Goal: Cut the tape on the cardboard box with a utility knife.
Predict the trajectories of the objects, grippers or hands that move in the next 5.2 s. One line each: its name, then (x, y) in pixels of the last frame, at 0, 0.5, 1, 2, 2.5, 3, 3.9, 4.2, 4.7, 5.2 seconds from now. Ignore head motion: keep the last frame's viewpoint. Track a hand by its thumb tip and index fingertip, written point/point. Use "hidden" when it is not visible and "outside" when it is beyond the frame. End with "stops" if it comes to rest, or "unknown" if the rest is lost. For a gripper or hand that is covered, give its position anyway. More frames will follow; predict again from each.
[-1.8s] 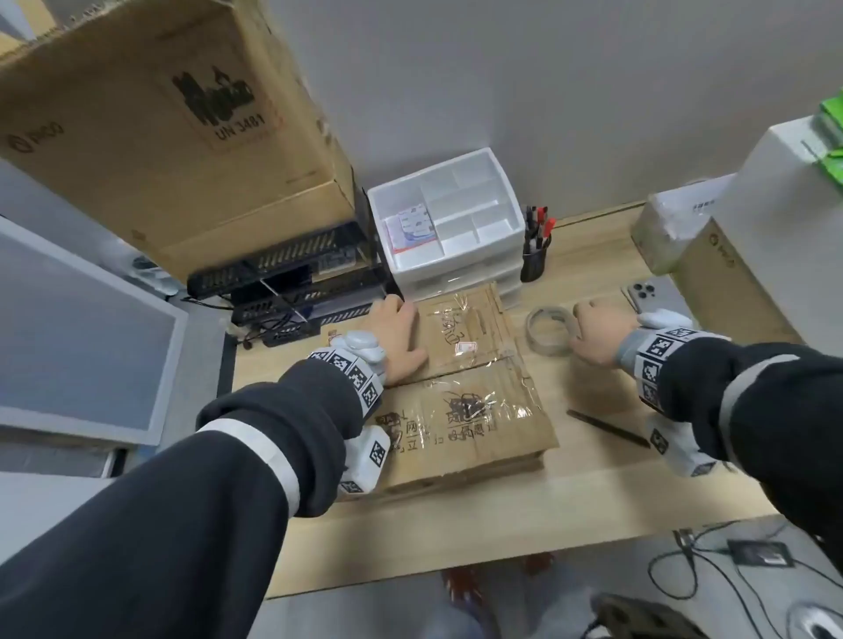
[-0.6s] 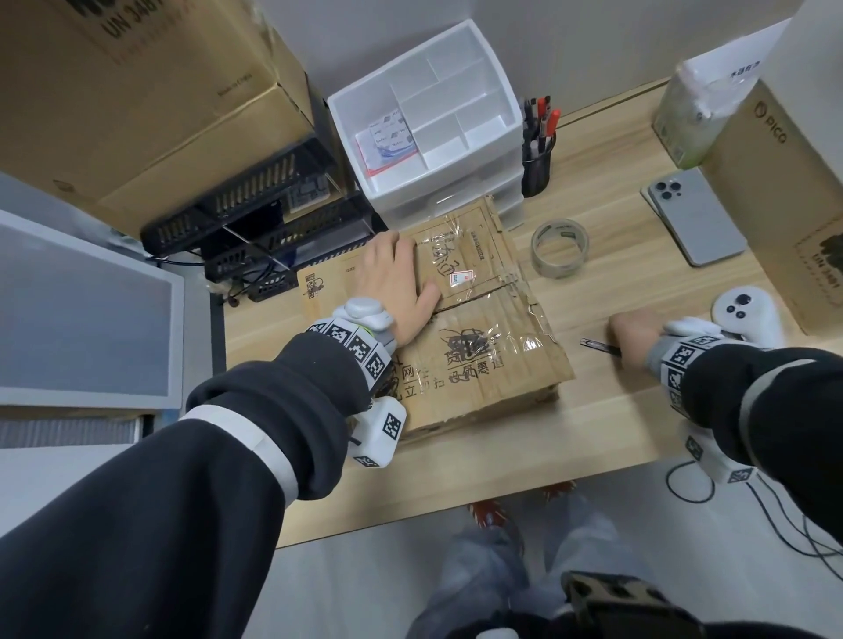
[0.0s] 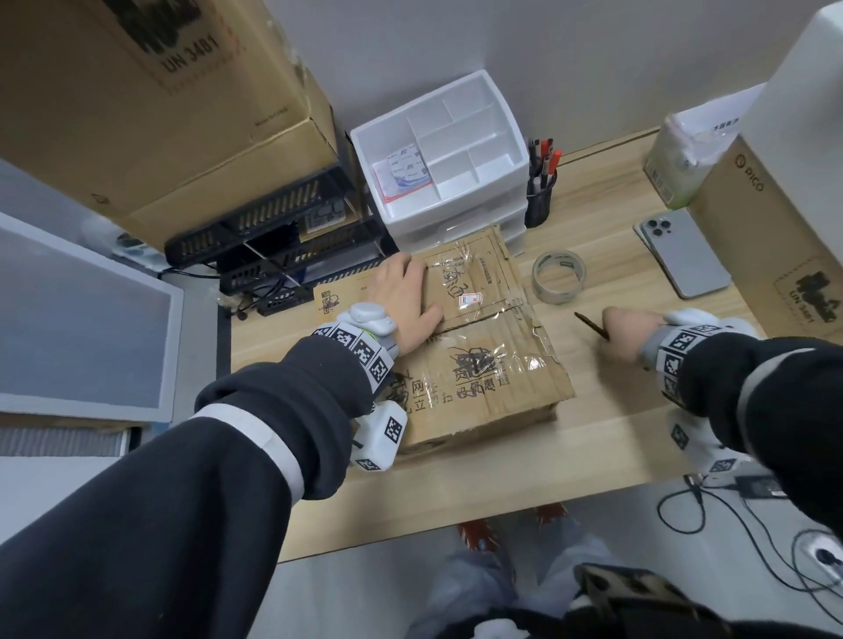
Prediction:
taped brown cardboard box: (443, 341) (435, 353) (418, 357) (419, 354) (420, 353) (420, 354) (431, 352) (439, 350) stops
black utility knife: (605, 333) (469, 251) (372, 326) (362, 353) (360, 355) (380, 351) (425, 336) (437, 331) (446, 329) (465, 324)
left hand: (436, 305)/(421, 274) (373, 365)/(347, 312) (351, 383)/(333, 309) (346, 393)/(331, 307) (345, 396)/(332, 314) (340, 405)/(327, 331) (398, 384)/(368, 322) (404, 382)/(369, 321) (433, 388)/(401, 321) (472, 375)/(448, 287)
right hand: (607, 344)/(613, 336) (479, 253)/(486, 253) (403, 327)/(396, 338) (380, 347)/(381, 354) (374, 350)/(377, 351) (398, 343)/(413, 352) (432, 324)/(446, 337) (441, 320)/(455, 333) (454, 314)/(469, 325) (473, 311)/(490, 320)

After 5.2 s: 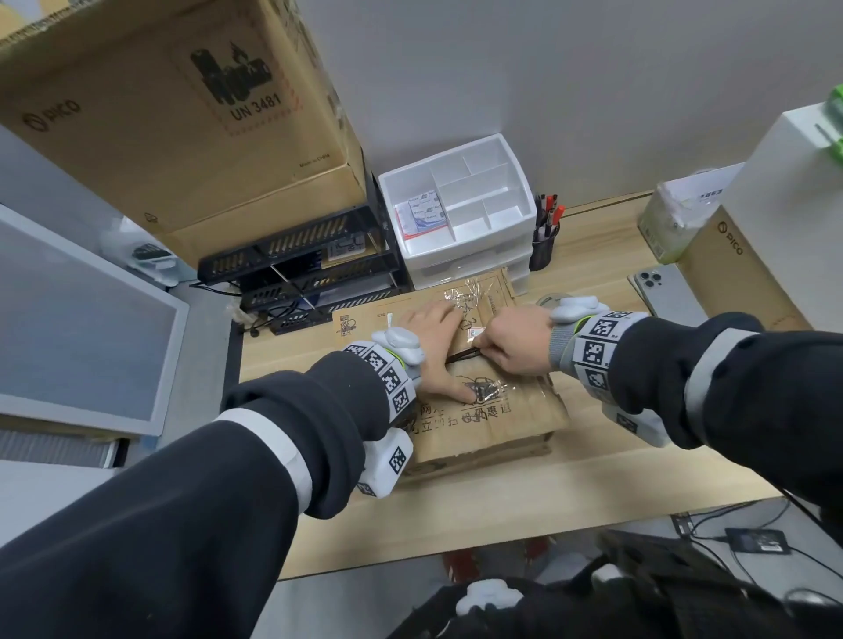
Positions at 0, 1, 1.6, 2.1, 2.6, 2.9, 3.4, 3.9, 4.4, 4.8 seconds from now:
taped brown cardboard box: (445, 373) (447, 372) (453, 374) (454, 374) (463, 378) stops
black utility knife: (474, 352) (516, 341) (557, 326) (585, 323) (577, 339) (567, 346) (562, 347) (563, 350) (572, 366) (579, 383)
left hand: (476, 400)/(457, 317) (481, 405)/(455, 335) (487, 410)/(459, 331) (485, 395)/(461, 323) (510, 363)/(495, 301) (509, 359)/(498, 293) (505, 359)/(491, 298) stops
right hand: (480, 341)/(494, 351) (520, 335)/(533, 341) (577, 320)/(589, 330) (596, 317)/(597, 326) (581, 347)/(580, 352) (569, 355)/(569, 361) (564, 354)/(563, 362) (568, 358)/(567, 365) (578, 376)/(581, 385) (587, 394)/(590, 403)

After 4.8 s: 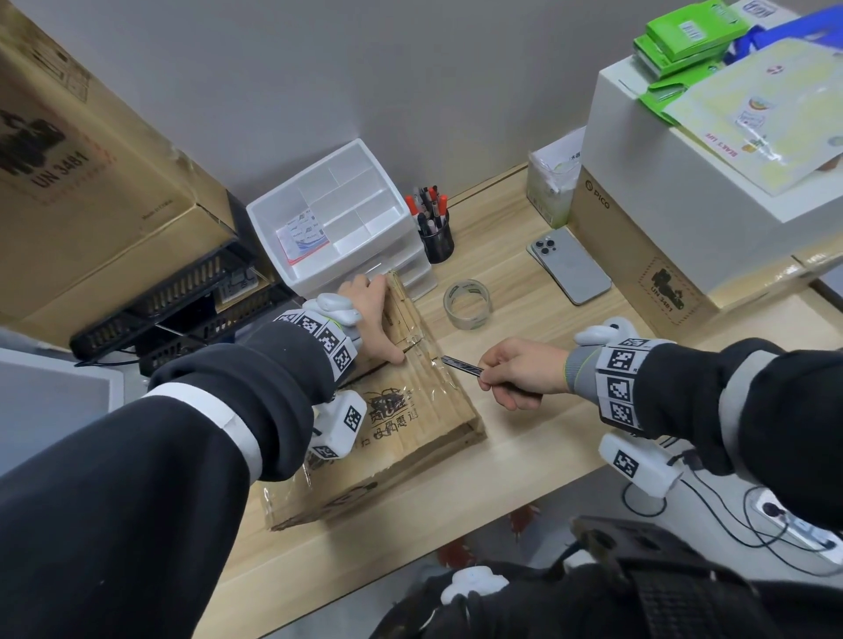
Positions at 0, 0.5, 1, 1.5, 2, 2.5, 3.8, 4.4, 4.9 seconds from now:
taped brown cardboard box: (371, 397) (368, 396) (365, 394) (359, 411) (339, 429) (345, 446) (350, 439) (340, 407) (328, 415)
black utility knife: (478, 372) (500, 375) (477, 367) (471, 356) (444, 320) (428, 295) (436, 315) (429, 279) (396, 279)
left hand: (408, 360)/(380, 305) (408, 357)/(374, 305) (405, 360)/(349, 309) (387, 368)/(322, 327) (347, 365)/(281, 352) (326, 383)/(273, 390) (276, 447)/(247, 448) (295, 461)/(254, 462) (285, 471)/(246, 504)
right hand: (488, 380)/(490, 389) (507, 384)/(508, 389) (457, 425)/(469, 387) (454, 403)/(475, 367) (421, 356)/(440, 344) (398, 322)/(430, 309) (403, 355)/(447, 356) (402, 323)/(424, 294) (379, 308)/(384, 293)

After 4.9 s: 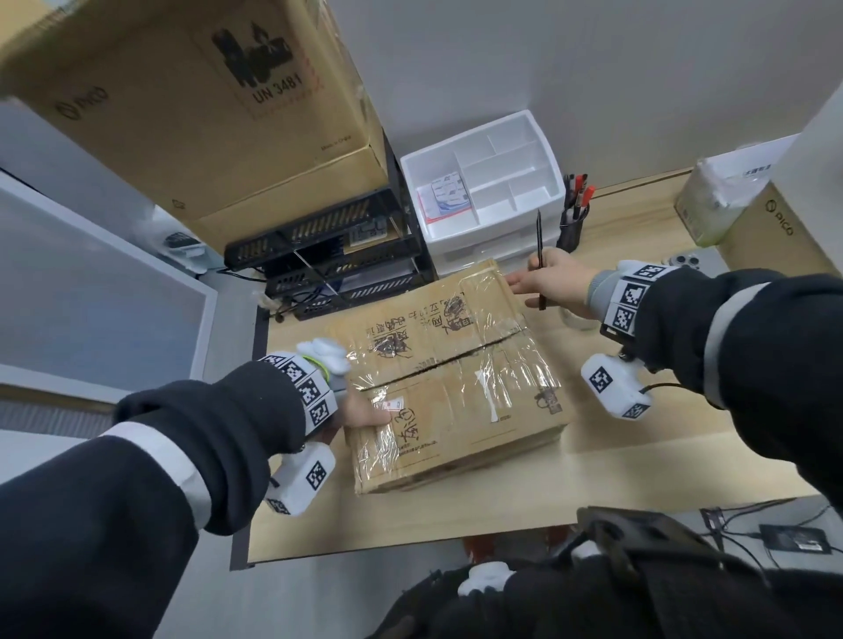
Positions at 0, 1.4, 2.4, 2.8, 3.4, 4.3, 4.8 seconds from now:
taped brown cardboard box: (441, 373) (455, 378) (456, 379) (457, 380) (456, 381) (457, 376) (453, 371)
black utility knife: (540, 258) (563, 326) (580, 352) (586, 363) (604, 353) (597, 366) (590, 378)
left hand: (390, 413)/(349, 432) (467, 359)/(457, 301) (471, 358)/(459, 298) (471, 357)/(459, 297) (471, 359)/(459, 295) stops
right hand: (514, 283)/(523, 270) (565, 337)/(572, 346) (584, 365)/(593, 373) (591, 374)/(601, 383) (612, 368)/(601, 376) (598, 380)/(588, 384) (603, 390)/(595, 390)

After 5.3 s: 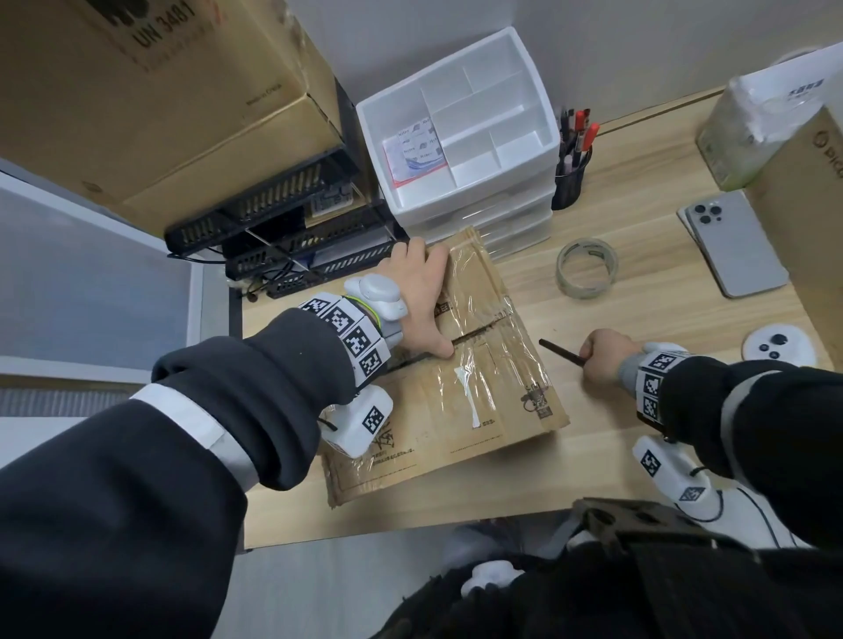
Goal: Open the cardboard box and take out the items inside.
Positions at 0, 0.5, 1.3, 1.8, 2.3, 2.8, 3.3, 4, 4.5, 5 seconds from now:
taped brown cardboard box: (427, 362) (445, 365) (469, 376) (468, 381) (462, 391) (460, 395) (458, 400) (457, 390) (461, 386) (466, 406)
black utility knife: (576, 358) (575, 353) (614, 388) stops
left hand: (451, 357)/(432, 271) (469, 360)/(458, 269) (397, 319)/(371, 295) (362, 329)/(345, 334) (342, 356)/(336, 366) (331, 351)/(328, 364) (318, 312)/(313, 326) (302, 276)/(309, 315) (311, 313)/(332, 322) (336, 340)/(333, 342)
right hand: (597, 365)/(590, 363) (585, 342)/(574, 338) (580, 282)/(580, 303) (550, 277)/(564, 306) (536, 293)/(553, 310) (525, 289)/(546, 293) (528, 229)/(535, 253) (536, 237)/(528, 239) (517, 260)/(523, 247) (518, 285)/(533, 271)

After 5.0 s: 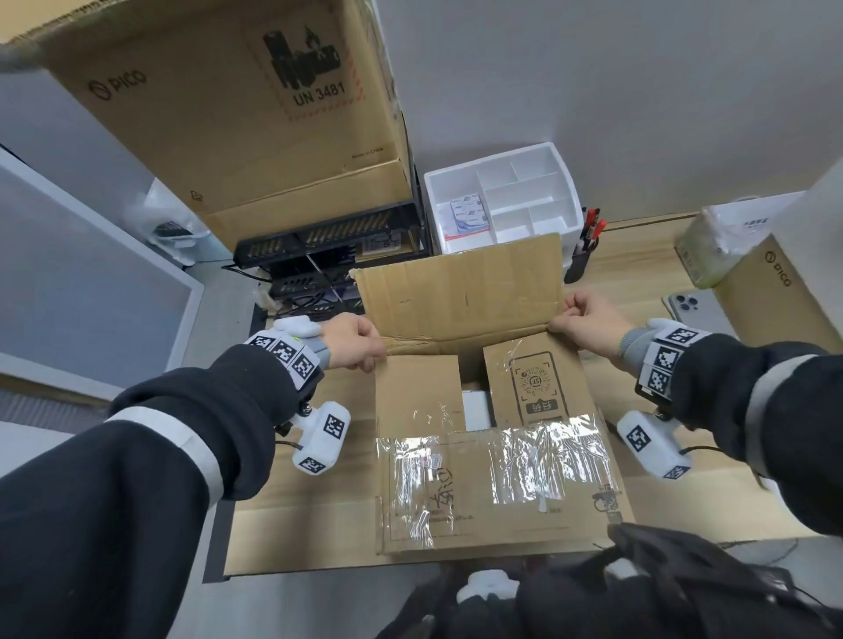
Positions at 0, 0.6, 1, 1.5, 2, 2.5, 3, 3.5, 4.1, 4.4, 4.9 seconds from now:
taped brown cardboard box: (493, 428) (492, 436) (491, 436) (492, 433) (486, 402) (484, 401) (484, 407) (480, 422) (488, 444) (490, 446) (486, 419)
left hand: (382, 355)/(379, 357) (387, 373)/(394, 329) (392, 387)/(394, 342) (391, 386)/(393, 360) (378, 345)/(376, 347) (392, 355)/(387, 350) (408, 388)/(403, 391) (411, 435)/(398, 419) (465, 548)/(472, 452) (471, 549)/(475, 465) (467, 533)/(476, 470)
right hand: (546, 329)/(559, 319) (554, 321)/(559, 307) (543, 350)/(550, 327) (542, 370)/(548, 334) (525, 335)/(539, 289) (541, 311)/(540, 301) (520, 357)/(525, 370) (546, 343)/(559, 352) (503, 333)/(507, 336) (518, 360)/(519, 365) (514, 360)/(516, 368)

